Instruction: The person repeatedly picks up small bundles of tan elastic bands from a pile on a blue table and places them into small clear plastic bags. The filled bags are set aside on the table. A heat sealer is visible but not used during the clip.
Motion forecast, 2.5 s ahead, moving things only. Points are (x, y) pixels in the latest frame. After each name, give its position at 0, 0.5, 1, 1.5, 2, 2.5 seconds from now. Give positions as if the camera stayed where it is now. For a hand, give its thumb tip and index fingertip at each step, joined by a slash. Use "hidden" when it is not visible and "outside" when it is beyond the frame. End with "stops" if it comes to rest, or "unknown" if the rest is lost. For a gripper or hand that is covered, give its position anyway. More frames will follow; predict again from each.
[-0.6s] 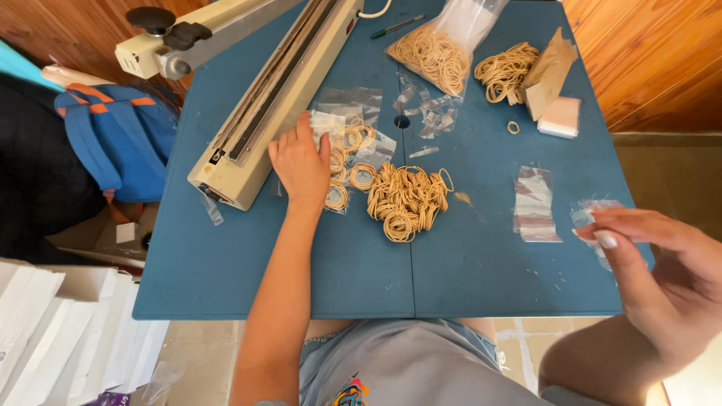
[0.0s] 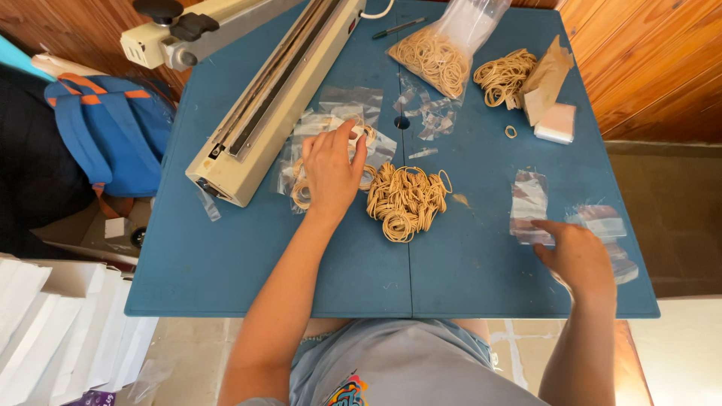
small clear plastic bag: (529, 208) (528, 205) (476, 176) (429, 203) (399, 180) (410, 160)
left hand: (363, 136)/(356, 123) (368, 140)/(363, 126) (435, 198)/(436, 170) (428, 205)/(437, 193) (413, 170)/(408, 163) (405, 161)/(406, 157)
right hand: (542, 247)/(533, 223) (545, 225)/(536, 222) (485, 214)/(487, 213) (450, 192)/(439, 177) (422, 165)/(424, 152) (429, 165)/(425, 155)

